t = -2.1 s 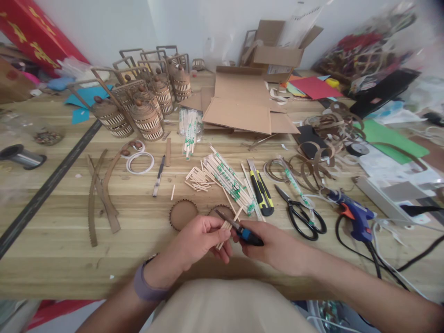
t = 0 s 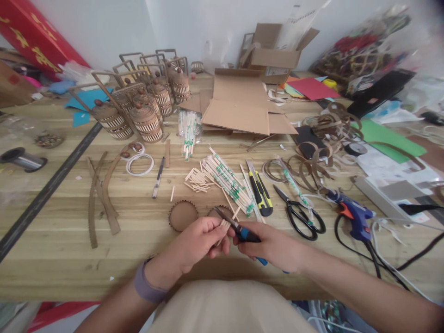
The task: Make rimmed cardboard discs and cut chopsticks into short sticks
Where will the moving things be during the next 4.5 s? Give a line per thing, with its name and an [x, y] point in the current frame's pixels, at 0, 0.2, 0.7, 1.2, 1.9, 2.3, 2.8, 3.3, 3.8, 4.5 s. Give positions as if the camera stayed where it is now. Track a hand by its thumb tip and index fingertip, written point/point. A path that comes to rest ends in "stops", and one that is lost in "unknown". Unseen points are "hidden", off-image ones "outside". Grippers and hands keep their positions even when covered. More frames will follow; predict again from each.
blue and black pliers: [242, 232] [242, 232] [257, 210] [234, 219] [227, 211] [236, 213] [233, 209] [238, 210] [244, 211] [240, 219]
bunch of wooden chopstick pieces: [223, 228] [224, 228] [219, 222] [214, 217] [213, 215] [216, 222] [219, 221] [219, 223] [212, 218] [194, 181]
left hand: [236, 226]/[232, 241] [237, 226]/[232, 241] [224, 221]/[219, 238] [217, 226]/[223, 228] [206, 223]/[213, 225] [218, 220]/[214, 235] [233, 216]/[228, 228] [233, 215]/[229, 229] [223, 210]/[220, 219] [197, 185]/[198, 194]
right hand: [243, 252]/[236, 245] [239, 249]/[235, 246] [251, 216]/[248, 213] [236, 222]/[233, 218] [230, 218]/[230, 215] [227, 217]/[232, 219] [229, 221]/[228, 213] [228, 223]/[227, 211] [239, 218]/[239, 211] [241, 225]/[239, 217]

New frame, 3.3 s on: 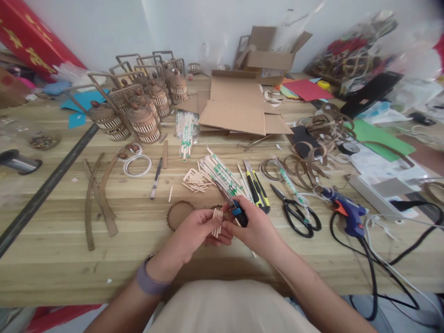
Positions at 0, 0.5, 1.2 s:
blue and black pliers: [236, 209] [241, 210] [238, 218]
bunch of wooden chopstick pieces: [217, 222] [210, 217] [192, 181]
left hand: [231, 213]/[227, 228] [221, 209]/[218, 218] [195, 185]/[196, 194]
right hand: [226, 222]/[225, 210] [236, 217]/[237, 210] [239, 224]/[236, 217]

